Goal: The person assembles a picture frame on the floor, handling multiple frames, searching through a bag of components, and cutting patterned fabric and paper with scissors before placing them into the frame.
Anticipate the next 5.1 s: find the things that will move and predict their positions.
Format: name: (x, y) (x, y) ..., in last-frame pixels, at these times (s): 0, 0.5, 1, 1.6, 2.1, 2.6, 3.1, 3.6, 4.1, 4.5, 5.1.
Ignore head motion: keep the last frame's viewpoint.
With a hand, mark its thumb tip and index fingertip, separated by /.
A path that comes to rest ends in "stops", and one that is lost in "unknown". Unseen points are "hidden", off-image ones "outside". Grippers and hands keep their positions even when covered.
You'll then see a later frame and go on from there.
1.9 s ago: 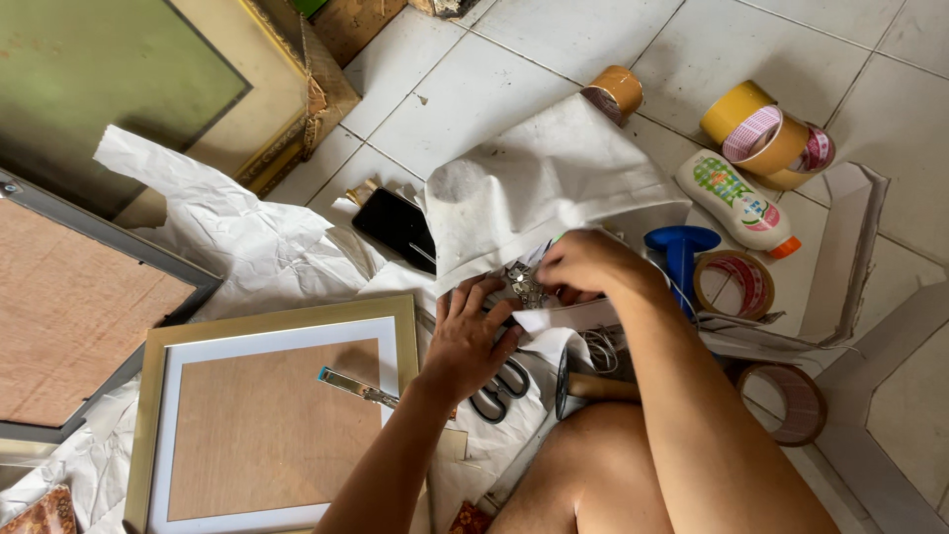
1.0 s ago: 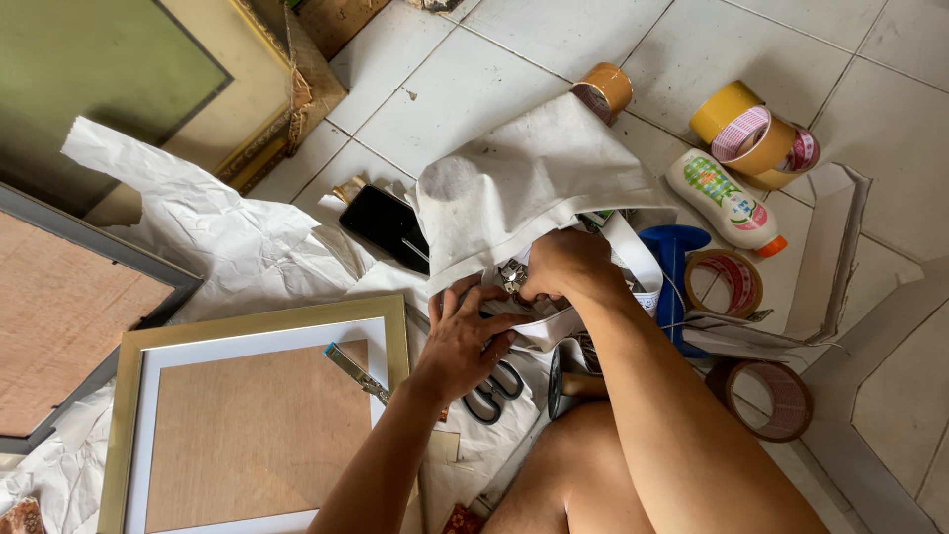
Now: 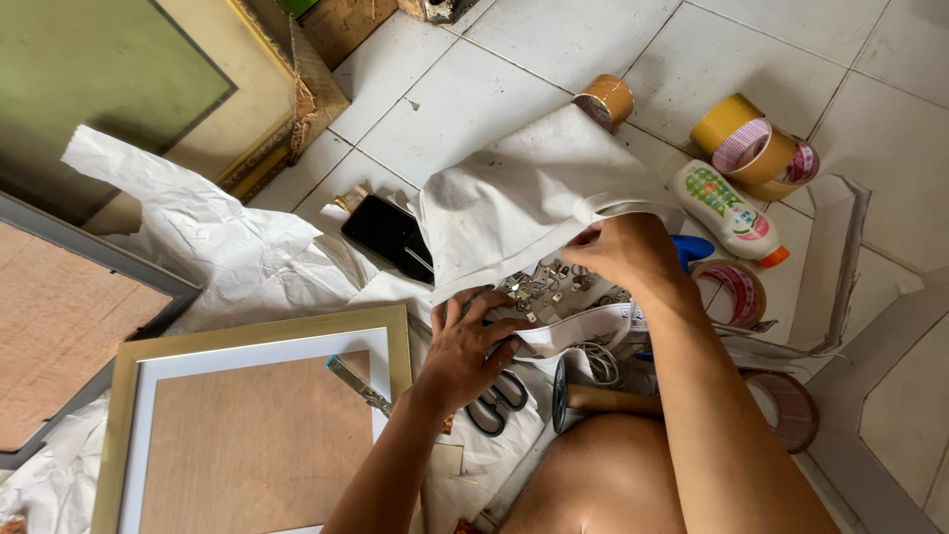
white cloth bag: (534, 211) (533, 211) (533, 213) (528, 207) (523, 208) (496, 267) stops
metal stapler with blue tips: (369, 395) (369, 395) (369, 395) (369, 395) (369, 395) (369, 395) outside outside outside outside outside
left hand: (515, 344)/(529, 327) (514, 345)/(530, 325) (518, 343)/(481, 273) (499, 347)/(464, 293) (494, 349)/(473, 296) (395, 379)/(343, 397) outside/(157, 508) (205, 490)/(228, 481) (198, 510)/(233, 496) (220, 498)/(247, 485) (191, 513)/(216, 503)
right hand: (562, 249)/(578, 254) (571, 254)/(574, 251) (501, 243)/(527, 243) (518, 224)/(542, 228) (504, 276)/(541, 258) (472, 266)/(467, 258) (295, 461)/(273, 444) (263, 505)/(258, 473) (266, 521)/(247, 509) (269, 521)/(258, 500) (282, 513)/(243, 527)

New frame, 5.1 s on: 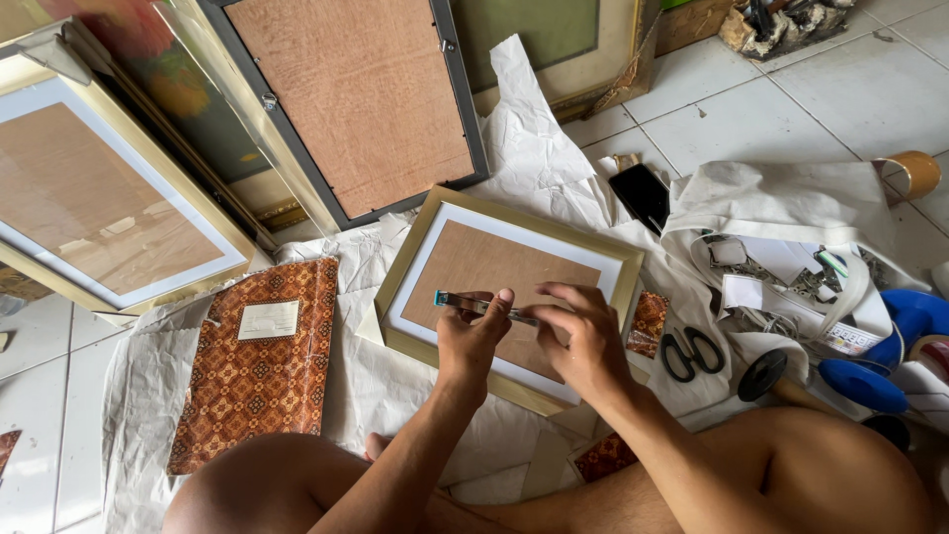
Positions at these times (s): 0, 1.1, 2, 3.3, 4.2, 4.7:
metal stapler with blue tips: (497, 309) (506, 303) (518, 310) (671, 303) (671, 343) (689, 335)
gold picture frame with white mat: (509, 300) (509, 300) (509, 300) (509, 297) (446, 316) (447, 326)
left hand: (511, 285)/(496, 297) (501, 290)/(504, 295) (528, 310)/(517, 306) (558, 415)/(545, 374) (604, 316)/(534, 298) (602, 320)/(535, 305)
right hand: (544, 323)/(524, 315) (558, 318)/(540, 292) (543, 310)/(544, 297) (669, 249)/(647, 272) (667, 258)/(635, 299) (648, 290)/(655, 310)

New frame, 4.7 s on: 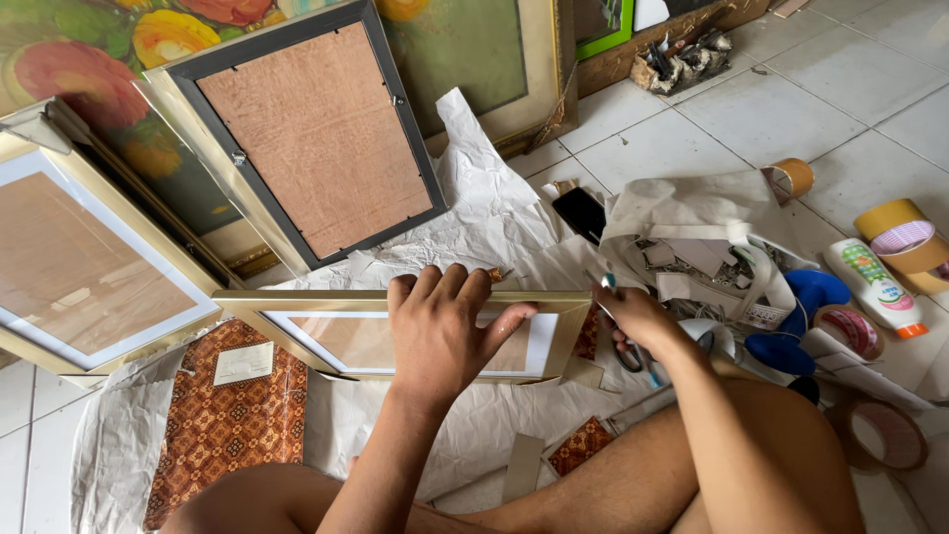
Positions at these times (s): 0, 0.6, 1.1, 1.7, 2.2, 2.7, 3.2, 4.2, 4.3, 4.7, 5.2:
metal stapler with blue tips: (630, 329) (618, 300) (642, 317) (628, 296) (633, 328) (622, 458) (594, 465) (592, 456) (593, 464) (594, 464) (660, 377)
gold picture frame with white mat: (408, 334) (410, 335) (432, 322) (430, 319) (419, 353) (406, 446) (405, 448) (402, 443) (401, 442) (400, 437) (405, 359)
cardboard corner strip with batik-patterned side: (587, 335) (591, 314) (665, 271) (617, 265) (624, 339) (608, 525) outside (596, 529) (598, 529) (596, 519) (623, 371)
left hand: (535, 308)/(481, 303) (539, 305)/(485, 301) (581, 255)/(552, 261) (565, 286)/(533, 266) (574, 344)/(570, 320) (570, 487)/(577, 468) (577, 499)/(577, 479) (569, 491)/(578, 472) (573, 490)/(579, 466) (571, 486)/(573, 460) (568, 327)/(559, 334)
right hand: (589, 293)/(599, 312) (590, 292)/(599, 296) (648, 284)/(630, 256) (581, 280)/(602, 268) (586, 349)/(581, 315) (620, 491)/(569, 409) (609, 474)/(561, 437) (622, 468)/(570, 426) (620, 456)/(570, 435) (610, 462)/(558, 434) (620, 334)/(584, 315)

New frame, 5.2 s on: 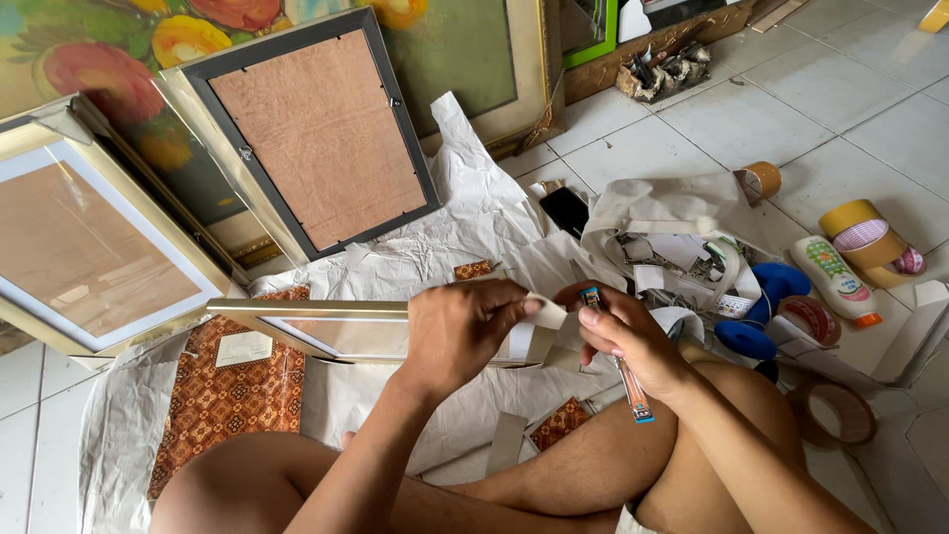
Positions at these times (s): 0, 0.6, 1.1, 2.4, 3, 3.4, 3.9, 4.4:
metal stapler with blue tips: (617, 353) (578, 318) (559, 367) (529, 396) (647, 292) (642, 283) (612, 294) (577, 308)
gold picture frame with white mat: (385, 331) (390, 334) (372, 385) (371, 389) (437, 295) (437, 236) (419, 272) (408, 267)
cardboard corner strip with batik-patterned side: (546, 313) (536, 305) (543, 398) (540, 413) (599, 278) (253, 243) (276, 248) (267, 240)
grey cardboard corner strip: (506, 444) (506, 444) (506, 444) (506, 444) (506, 444) (506, 444) (506, 444) (535, 257)
left hand: (530, 303)/(524, 311) (517, 279)/(525, 257) (521, 410)/(522, 384) (517, 425)/(504, 397) (328, 263)/(279, 254) (454, 186)/(406, 160) (491, 238)/(435, 211) (483, 189)/(438, 206)
right hand: (581, 314)/(552, 299) (543, 318)/(543, 289) (539, 428)/(526, 347) (518, 436)/(514, 391) (598, 257)/(601, 258) (631, 288)/(633, 272) (517, 375)/(514, 347) (540, 277)/(547, 263)

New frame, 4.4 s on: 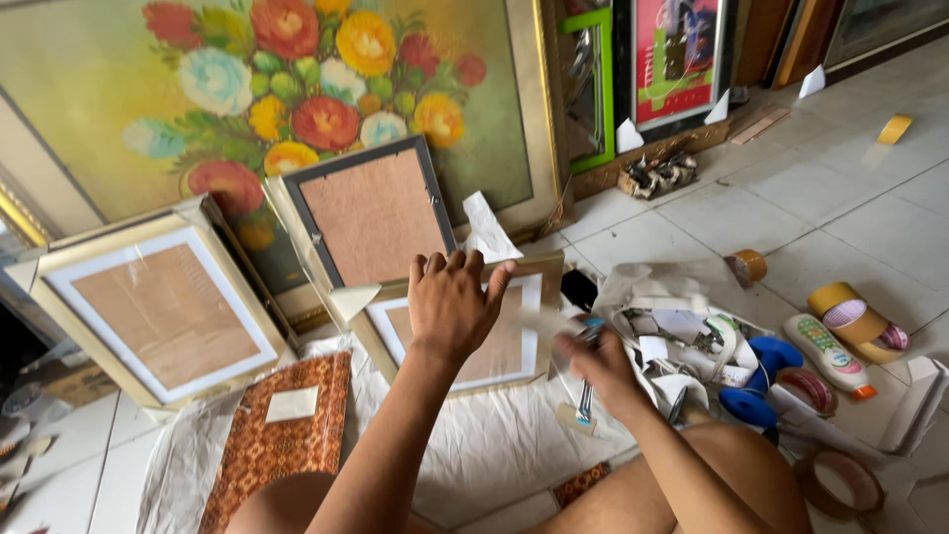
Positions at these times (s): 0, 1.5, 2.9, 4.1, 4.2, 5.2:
metal stapler with blue tips: (589, 368) (602, 299) (626, 390) (588, 393) (586, 399) (563, 381)
gold picture frame with white mat: (452, 326) (460, 347) (453, 423) (455, 416) (452, 420) (466, 336)
cardboard corner strip with batik-patterned side: (350, 303) (354, 336) (350, 443) (352, 436) (350, 443) hidden
grey cardboard corner strip: (552, 322) (564, 286) (595, 411) (591, 410) (589, 416) (555, 278)
left hand: (512, 268)/(476, 280) (557, 305)/(564, 278) (581, 427)/(586, 414) (577, 416)/(560, 403) (583, 428)/(563, 405) (410, 312)/(419, 276)
right hand: (557, 341)/(562, 329) (566, 307)/(578, 280) (610, 448)/(590, 391) (574, 430)/(562, 387) (573, 441)/(561, 393) (539, 404)/(555, 347)

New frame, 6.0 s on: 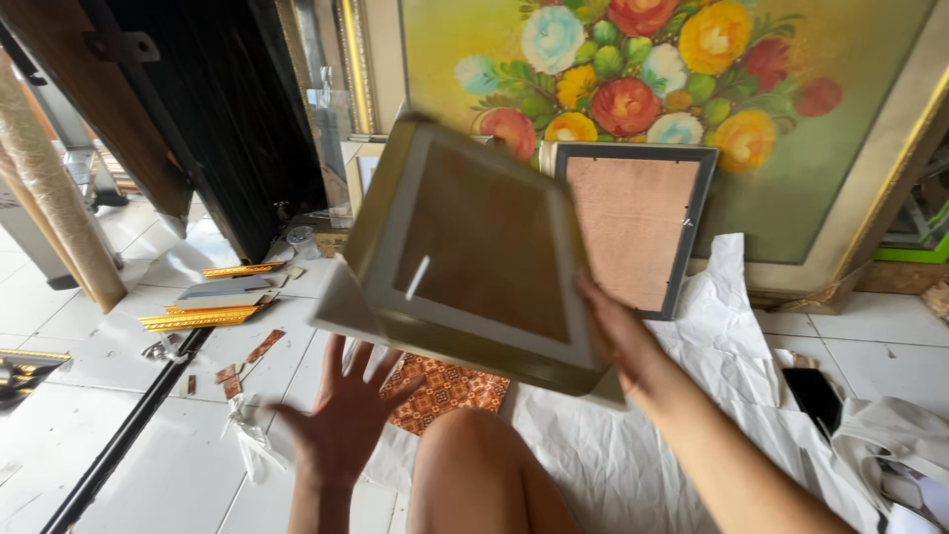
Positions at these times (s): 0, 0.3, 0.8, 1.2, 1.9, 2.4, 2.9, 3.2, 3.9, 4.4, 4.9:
gold picture frame with white mat: (477, 252) (388, 370) (392, 330) (410, 236) (413, 221) stops
gold picture frame with black-edged plywood back: (635, 225) (635, 225) (635, 225) (635, 225) (635, 225) (614, 229) (657, 362) (697, 398) (675, 440) (690, 434) (690, 434)
clear plastic wrap: hidden hidden hidden hidden hidden hidden (634, 351) (682, 397) (672, 443) (693, 424) (647, 402)
left hand: (261, 413)/(344, 325) (365, 402)/(376, 396) (365, 317)/(367, 321) (388, 201)/(416, 213) (525, 259)/(547, 245) (524, 262)/(549, 264) (577, 326)/(589, 332) (605, 367)/(610, 383) (575, 421)/(576, 427) (663, 450)/(655, 455) (624, 347)/(635, 363)
right hand: (582, 269)/(572, 274) (461, 353)/(450, 365) (467, 317)/(457, 333) (509, 226)/(485, 247) (609, 173)/(620, 134) (612, 162)/(623, 162) (787, 398)/(775, 414) (799, 477)/(804, 465) (762, 531)/(763, 530) (697, 490)/(695, 485) (755, 386)/(739, 378)

